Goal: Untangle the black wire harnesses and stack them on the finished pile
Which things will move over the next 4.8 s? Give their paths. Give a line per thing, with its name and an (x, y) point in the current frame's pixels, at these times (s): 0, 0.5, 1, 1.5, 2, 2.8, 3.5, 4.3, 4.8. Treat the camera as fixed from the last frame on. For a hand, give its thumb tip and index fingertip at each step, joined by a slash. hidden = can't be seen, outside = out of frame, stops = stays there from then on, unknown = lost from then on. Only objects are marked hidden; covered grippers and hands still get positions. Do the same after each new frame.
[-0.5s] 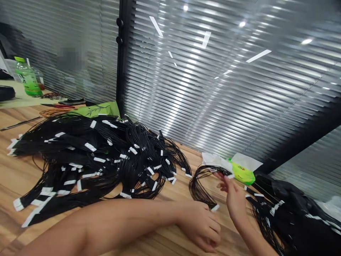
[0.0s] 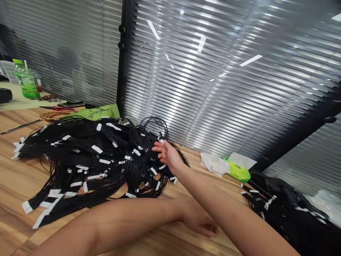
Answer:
black wire harness with white connectors: hidden hidden hidden hidden hidden (228, 187) (221, 194) (222, 197) (212, 187)
right hand: (164, 138)/(155, 142) (183, 198)/(181, 203) outside/(296, 255) outside outside (262, 217)/(244, 227) (219, 218)/(201, 215) (219, 221)/(201, 215) (215, 207)/(207, 207)

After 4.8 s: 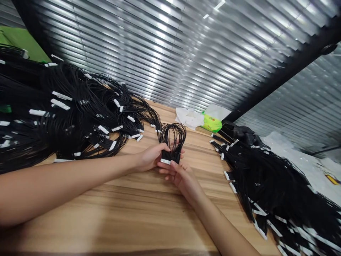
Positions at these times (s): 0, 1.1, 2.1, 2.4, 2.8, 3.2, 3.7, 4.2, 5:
black wire harness with white connectors: (173, 142) (172, 139) (182, 138) (184, 139) (189, 137) (196, 136) (191, 137) (187, 139) (195, 136)
left hand: (171, 150)/(182, 152) (173, 150)/(184, 141) (174, 154)/(169, 157) (175, 154)/(175, 154) (175, 155)/(167, 154) (174, 147)/(174, 146) (173, 153)/(180, 153) (175, 153)/(175, 153) (171, 154)/(162, 159)
right hand: (171, 160)/(164, 161) (175, 163)/(171, 166) (187, 156)/(183, 162) (186, 156)/(182, 161) (190, 158)/(185, 163) (194, 156)/(188, 163) (191, 156)/(186, 161) (188, 157)/(185, 163) (197, 155)/(191, 162)

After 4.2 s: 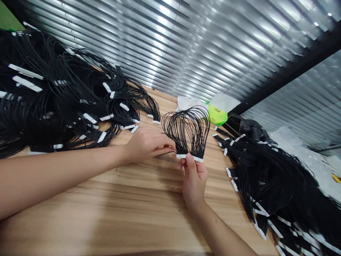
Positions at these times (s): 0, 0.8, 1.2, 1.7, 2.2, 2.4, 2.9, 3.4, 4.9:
black wire harness with white connectors: (188, 132) (197, 129) (192, 130) (185, 131) (178, 134) (188, 132) (188, 132) (195, 131) (191, 132)
left hand: (172, 149)/(173, 148) (168, 150)/(157, 154) (168, 135)/(172, 134) (167, 129)/(169, 129) (169, 133)/(170, 132) (169, 138)/(170, 138) (168, 139)/(170, 139) (170, 139)/(172, 140) (173, 146)/(176, 146)
right hand: (188, 153)/(183, 159) (197, 152)/(190, 159) (194, 153)/(187, 161) (187, 156)/(182, 159) (185, 159)/(178, 162) (191, 158)/(184, 161) (191, 157)/(183, 161) (195, 155)/(187, 160) (191, 154)/(184, 161)

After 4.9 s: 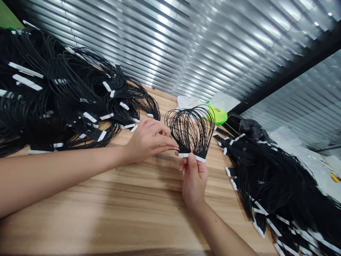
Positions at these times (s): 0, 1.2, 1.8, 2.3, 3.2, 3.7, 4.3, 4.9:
black wire harness with white connectors: (191, 132) (196, 130) (192, 131) (188, 132) (185, 133) (183, 133) (194, 131) (193, 131)
left hand: (173, 145)/(176, 145) (157, 132)/(150, 146) (172, 144)/(172, 141) (173, 149)/(175, 150) (170, 149)/(175, 150) (171, 147)/(174, 148) (170, 163)/(157, 159) (164, 138)/(157, 149)
right hand: (191, 153)/(184, 160) (196, 151)/(189, 163) (192, 155)/(185, 160) (189, 155)/(182, 161) (188, 154)/(182, 157) (187, 151)/(183, 161) (197, 147)/(191, 156) (192, 153)/(186, 157)

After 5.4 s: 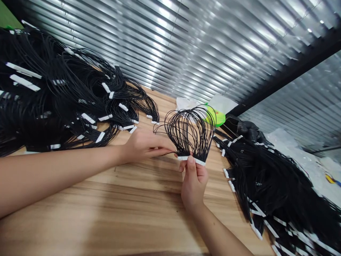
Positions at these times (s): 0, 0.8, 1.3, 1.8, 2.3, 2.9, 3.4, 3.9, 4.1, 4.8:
left hand: (169, 152)/(174, 149) (168, 147)/(179, 148) (172, 153)/(170, 149) (169, 144)/(167, 148) (171, 144)/(166, 145) (167, 174)/(167, 172) (171, 156)/(172, 153) (171, 159)/(173, 155) (171, 152)/(172, 150) (170, 155)/(173, 153)

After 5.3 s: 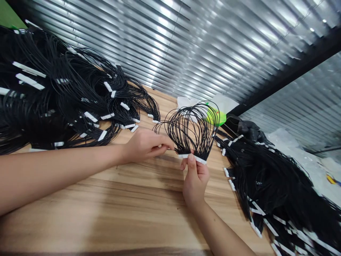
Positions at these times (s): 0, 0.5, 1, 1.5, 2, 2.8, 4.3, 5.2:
black wire harness with white connectors: (192, 130) (189, 130) (186, 131) (183, 132) (185, 130) (190, 130) (183, 133) (180, 133)
left hand: (167, 146)/(172, 148) (172, 150)/(178, 149) (166, 144)/(176, 148) (174, 149)/(171, 147) (171, 170)/(162, 161) (170, 146)/(174, 145) (172, 147)/(173, 146) (168, 150)/(167, 148)
right hand: (191, 154)/(185, 159) (190, 153)/(185, 161) (187, 151)/(183, 161) (184, 151)/(181, 161) (186, 150)/(182, 162) (191, 151)/(187, 160) (184, 152)/(180, 160) (181, 151)/(178, 160)

